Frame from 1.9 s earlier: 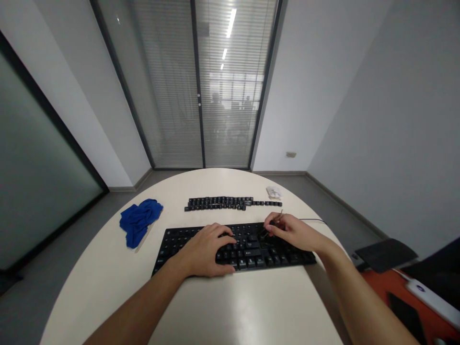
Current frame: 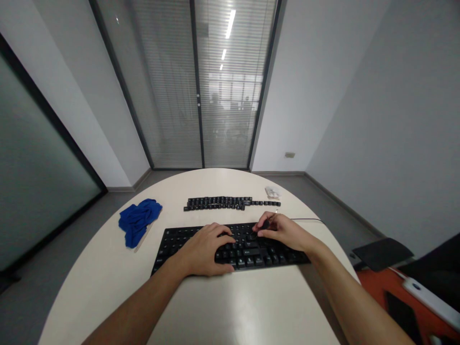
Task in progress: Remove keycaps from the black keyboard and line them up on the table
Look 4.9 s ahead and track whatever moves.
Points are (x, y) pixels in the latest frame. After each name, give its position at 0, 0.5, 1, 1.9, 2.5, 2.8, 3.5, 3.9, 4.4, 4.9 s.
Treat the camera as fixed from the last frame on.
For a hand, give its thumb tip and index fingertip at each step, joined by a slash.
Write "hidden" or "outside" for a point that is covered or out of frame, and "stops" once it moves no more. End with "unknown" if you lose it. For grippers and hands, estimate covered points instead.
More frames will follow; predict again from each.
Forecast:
wire keycap puller: (267, 223) (261, 225) (259, 224) (257, 225) (258, 225) (260, 225) (257, 224) (246, 229) (245, 232) (245, 228)
black keycap: hidden hidden hidden hidden hidden hidden (244, 229) (230, 237) (229, 234) (227, 231)
left hand: (231, 271)/(237, 243) (230, 272)/(237, 244) (230, 272)/(237, 244) (231, 272)/(237, 244) (230, 272)/(237, 244) (231, 272)/(237, 244) (232, 253)/(236, 241) (228, 242)/(230, 237) (226, 237)/(229, 233) (225, 235)/(226, 230)
right hand: (257, 234)/(257, 230) (253, 235)/(253, 233) (252, 235)/(254, 234) (255, 234)/(252, 235) (257, 234)/(253, 232) (255, 234)/(254, 233) (247, 229)/(251, 227) (236, 236)/(238, 232) (235, 235)/(235, 234) (245, 231)/(243, 232)

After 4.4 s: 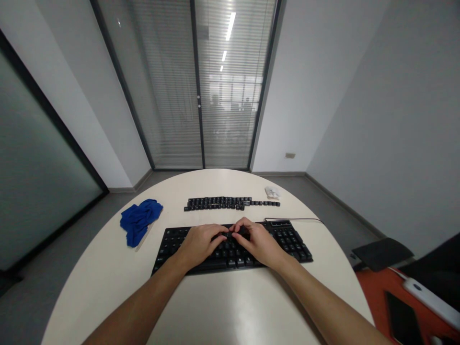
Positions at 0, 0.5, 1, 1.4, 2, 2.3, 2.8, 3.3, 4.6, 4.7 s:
wire keycap puller: (244, 231) (244, 227) (242, 235) (254, 220) (255, 209) (253, 207) (258, 202) (266, 223) (268, 221) (269, 220)
black keycap: (229, 234) (226, 230) (229, 237) (241, 219) (246, 208) stops
left hand: (225, 236)/(229, 233) (225, 235)/(226, 229) (226, 239)/(228, 234) (227, 245)/(231, 230) (227, 245)/(232, 238) (226, 245)/(231, 238) (227, 246)/(232, 240) stops
right hand: (234, 234)/(235, 233) (244, 230)/(242, 231) (233, 240)/(229, 234) (246, 220)/(244, 217) (254, 210)/(254, 207) (252, 209)/(252, 205) (259, 197)/(257, 204) (261, 214)/(265, 220) (258, 226)/(261, 234) (260, 224)/(261, 234)

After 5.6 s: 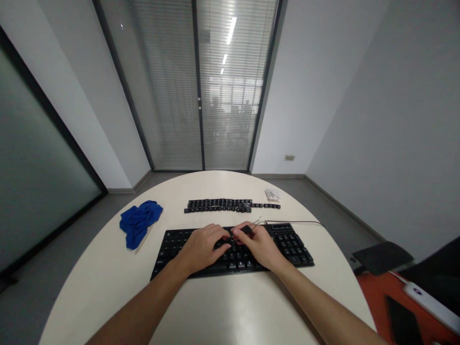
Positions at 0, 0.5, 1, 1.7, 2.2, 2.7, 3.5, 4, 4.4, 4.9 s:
wire keycap puller: (247, 230) (246, 229) (246, 229) (249, 234) (247, 241) (247, 242) (265, 213) (261, 210) (263, 210) (272, 222)
black keycap: (232, 238) (234, 239) (234, 238) (226, 233) (229, 237) (229, 237) (258, 211) (253, 209) stops
right hand: (233, 230)/(231, 234) (233, 231)/(232, 231) (233, 231)/(232, 228) (237, 231)/(233, 231) (233, 241)/(229, 234) (234, 241)/(229, 234) (262, 214)/(259, 211) (258, 212)/(255, 210) (257, 208)/(258, 207) (268, 205)/(267, 221)

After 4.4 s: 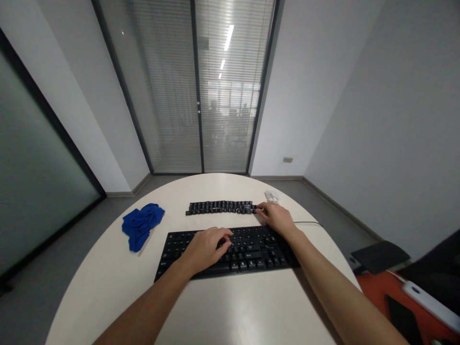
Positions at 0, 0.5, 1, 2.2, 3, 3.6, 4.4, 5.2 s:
wire keycap puller: (264, 212) (274, 223) (276, 225) (273, 223) (256, 222) (248, 230) stops
black keycap: hidden hidden hidden hidden (247, 234) (235, 238) stops
right hand: (259, 210)/(259, 209) (270, 206)/(269, 223) (264, 219)/(270, 230) (265, 230)/(268, 237) (246, 224)/(245, 227) (237, 232)/(233, 233) (236, 234)/(229, 236) (237, 229)/(233, 232)

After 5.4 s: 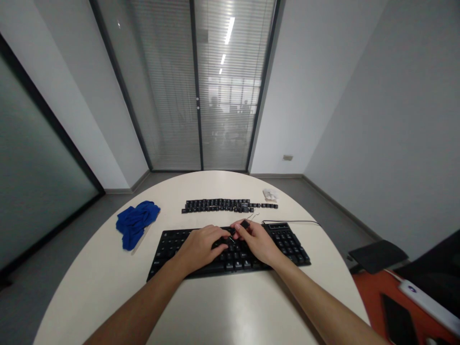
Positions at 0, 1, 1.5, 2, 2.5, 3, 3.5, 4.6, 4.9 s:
wire keycap puller: (244, 224) (245, 247) (269, 218) (264, 211) stops
black keycap: (228, 240) (223, 236) (253, 210) (257, 212) (261, 213) (261, 214) (259, 213) stops
left hand: (225, 246)/(229, 240) (225, 239)/(223, 224) (226, 247)/(228, 232) stops
right hand: (235, 225)/(232, 230) (230, 243)/(221, 238) (256, 213)/(254, 208) (260, 215)/(259, 212) (263, 216)/(262, 213) (262, 216)/(263, 213) (262, 212)/(258, 210) stops

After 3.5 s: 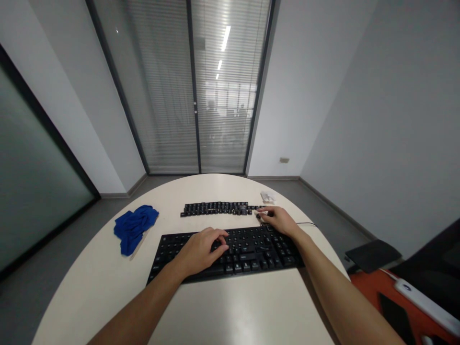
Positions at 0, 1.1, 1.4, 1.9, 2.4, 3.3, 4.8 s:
wire keycap puller: (269, 214) (267, 214) (266, 213) (264, 210) (267, 207) (272, 223) (271, 229)
black keyboard: (228, 252) (228, 252) (228, 252) (228, 252) (228, 252) (219, 255) (220, 255)
left hand: (225, 246)/(228, 238) (225, 246)/(228, 238) (226, 245)/(228, 238) (225, 245)/(228, 239) (224, 246)/(227, 245) (228, 280)/(234, 244) (230, 278)/(236, 244)
right hand: (260, 215)/(257, 212) (259, 217)/(259, 216) (259, 215)/(258, 215) (257, 213)/(257, 212) (258, 207)/(259, 208) (262, 224)/(265, 232) (258, 237)/(257, 237)

